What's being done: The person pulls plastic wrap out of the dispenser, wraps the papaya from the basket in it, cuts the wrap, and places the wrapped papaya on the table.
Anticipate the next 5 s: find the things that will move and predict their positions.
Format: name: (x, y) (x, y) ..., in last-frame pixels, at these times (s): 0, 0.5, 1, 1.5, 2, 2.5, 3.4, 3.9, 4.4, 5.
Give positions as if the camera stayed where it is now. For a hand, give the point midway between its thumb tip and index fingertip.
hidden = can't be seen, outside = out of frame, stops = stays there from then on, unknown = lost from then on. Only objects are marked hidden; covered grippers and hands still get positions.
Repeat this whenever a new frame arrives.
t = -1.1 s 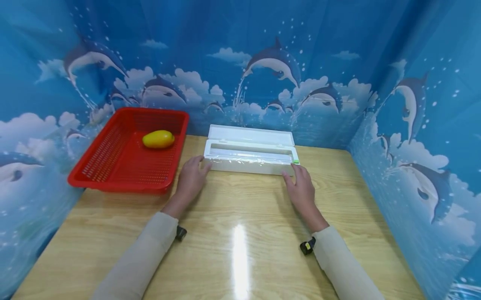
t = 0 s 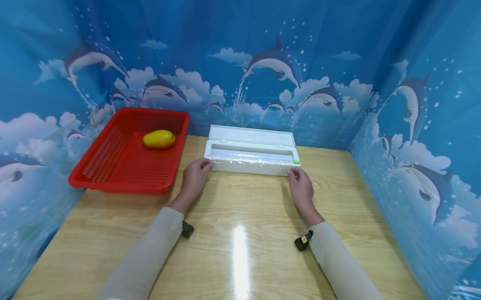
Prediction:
clear plastic wrap sheet: (250, 163) (251, 163) (250, 163) (251, 162) (252, 161) (251, 157) (253, 153) (253, 151) (254, 148) (254, 144)
left hand: (211, 162) (212, 161) (212, 159) (211, 158) (211, 157) (211, 152) (211, 143) (210, 137) (209, 133) (209, 127)
right hand: (291, 169) (290, 169) (290, 169) (292, 168) (292, 165) (294, 161) (299, 153) (302, 147) (305, 142) (309, 136)

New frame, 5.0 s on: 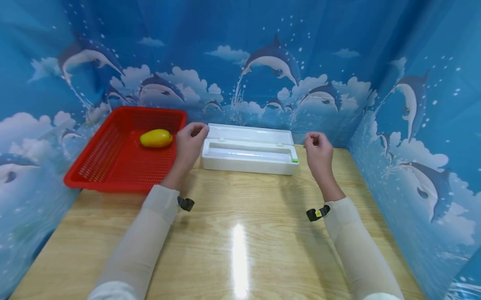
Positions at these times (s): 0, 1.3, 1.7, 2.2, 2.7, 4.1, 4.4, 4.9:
clear plastic wrap sheet: (253, 142) (255, 135) (255, 133) (256, 131) (258, 128) (260, 118) (260, 121) (257, 133)
left hand: (207, 126) (205, 109) (204, 103) (204, 95) (204, 87) (202, 68) (199, 74) (192, 102)
right hand: (307, 135) (316, 121) (319, 115) (323, 109) (327, 104) (340, 86) (341, 93) (337, 118)

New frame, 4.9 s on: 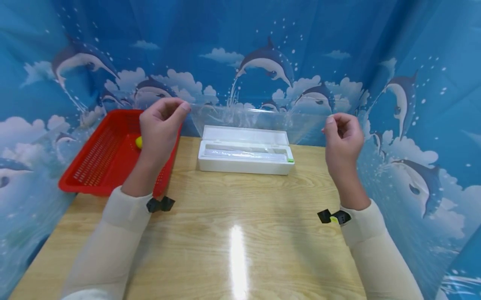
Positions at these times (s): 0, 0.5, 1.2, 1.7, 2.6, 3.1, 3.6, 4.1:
clear plastic wrap sheet: (252, 133) (251, 145) (250, 162) (247, 174) (246, 181) (244, 186) (242, 190) (241, 194)
left hand: (187, 103) (183, 127) (177, 165) (178, 188) (185, 202) (186, 210) (189, 216) (192, 222)
right hand: (330, 117) (338, 133) (336, 169) (331, 193) (316, 197) (303, 206) (298, 215) (294, 224)

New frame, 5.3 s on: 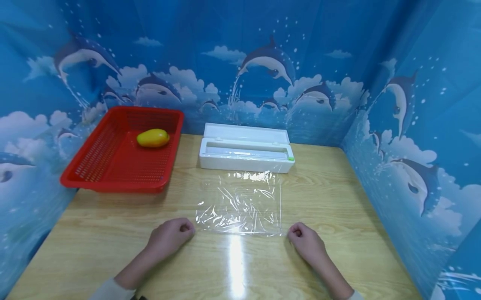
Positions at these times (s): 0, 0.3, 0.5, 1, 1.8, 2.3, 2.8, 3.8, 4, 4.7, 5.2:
left hand: (193, 233) (192, 234) (193, 234) (192, 234) (193, 233) (191, 209) (177, 167) (159, 127) (155, 125) (153, 117) (152, 123)

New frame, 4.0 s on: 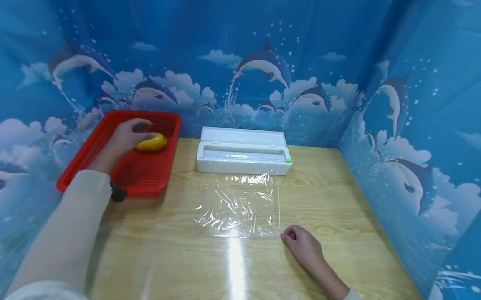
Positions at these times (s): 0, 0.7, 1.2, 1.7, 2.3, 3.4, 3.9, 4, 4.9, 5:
yellow papaya: (150, 142) (150, 142) (150, 142) (150, 142) (150, 142) (157, 142) (156, 141) (156, 140) (168, 127) (172, 126)
left hand: (152, 129) (149, 121) (149, 127) (148, 132) (152, 138) (159, 138) (158, 138) (158, 137) (167, 121) (171, 120)

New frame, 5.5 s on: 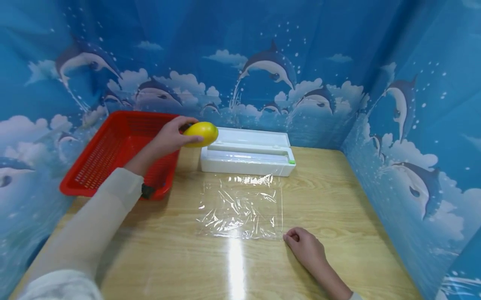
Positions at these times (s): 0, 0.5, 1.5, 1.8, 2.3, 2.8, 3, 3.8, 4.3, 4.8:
yellow papaya: (200, 134) (217, 153) (244, 185) (247, 190) (247, 195) stops
left hand: (199, 129) (218, 150) (246, 182) (249, 186) (250, 192) (251, 191) (249, 188) (227, 202) (207, 218) (204, 229)

